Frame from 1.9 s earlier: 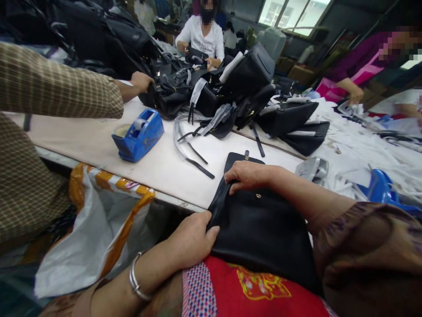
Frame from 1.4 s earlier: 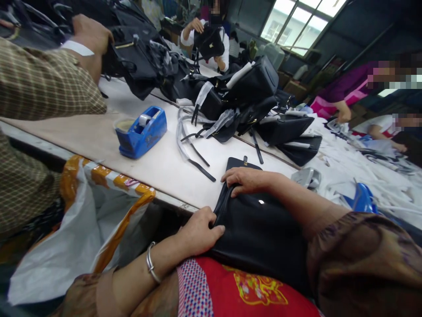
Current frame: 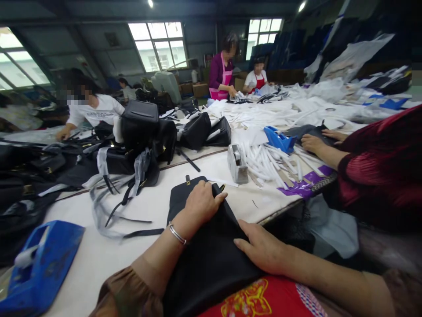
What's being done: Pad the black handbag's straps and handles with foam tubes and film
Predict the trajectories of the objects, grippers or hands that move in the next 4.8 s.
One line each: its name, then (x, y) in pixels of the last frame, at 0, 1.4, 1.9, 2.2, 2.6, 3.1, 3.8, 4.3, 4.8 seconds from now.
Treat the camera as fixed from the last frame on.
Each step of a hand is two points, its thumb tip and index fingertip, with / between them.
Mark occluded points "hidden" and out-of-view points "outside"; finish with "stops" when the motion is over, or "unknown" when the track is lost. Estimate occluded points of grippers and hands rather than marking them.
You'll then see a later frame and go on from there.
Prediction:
black leather handbag with flap: (208, 247) (204, 251) (197, 251) (196, 252) (195, 254) (197, 272) stops
translucent white film sheet: hidden hidden hidden hidden hidden hidden (338, 217) (337, 225) (307, 187)
left hand: (225, 196)/(211, 194) (230, 237)/(218, 208) (187, 229)/(177, 215) (168, 229)/(158, 232) (159, 228)/(163, 236) (197, 240)/(189, 215) (198, 235)/(193, 215) unknown
right hand: (237, 242)/(231, 233) (232, 234)/(246, 245) (209, 210)/(218, 215) (208, 213)/(216, 213) (194, 239)/(185, 214) (184, 269)/(164, 250) (274, 208)/(269, 203) (331, 200)/(333, 201) (312, 166)/(307, 168)

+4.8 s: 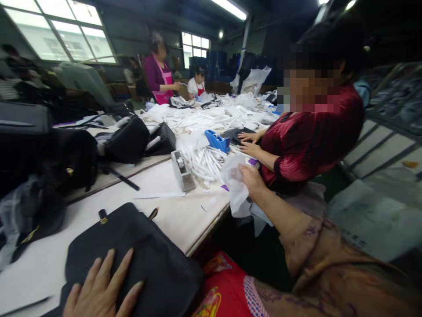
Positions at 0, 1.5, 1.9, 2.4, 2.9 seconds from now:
translucent white film sheet: (236, 185) outside hidden hidden hidden
left hand: (134, 281)/(129, 253) (44, 311)/(53, 309) outside outside (103, 275)/(113, 248)
right hand: (238, 165)/(236, 167) (126, 299)/(123, 306) (81, 309)/(83, 273) outside outside

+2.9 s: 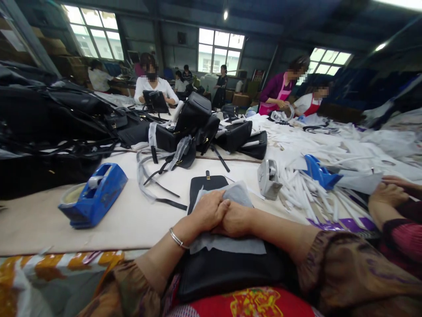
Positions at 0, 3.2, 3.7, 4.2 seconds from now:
left hand: (229, 202)/(228, 193) (223, 205)/(223, 207) unknown

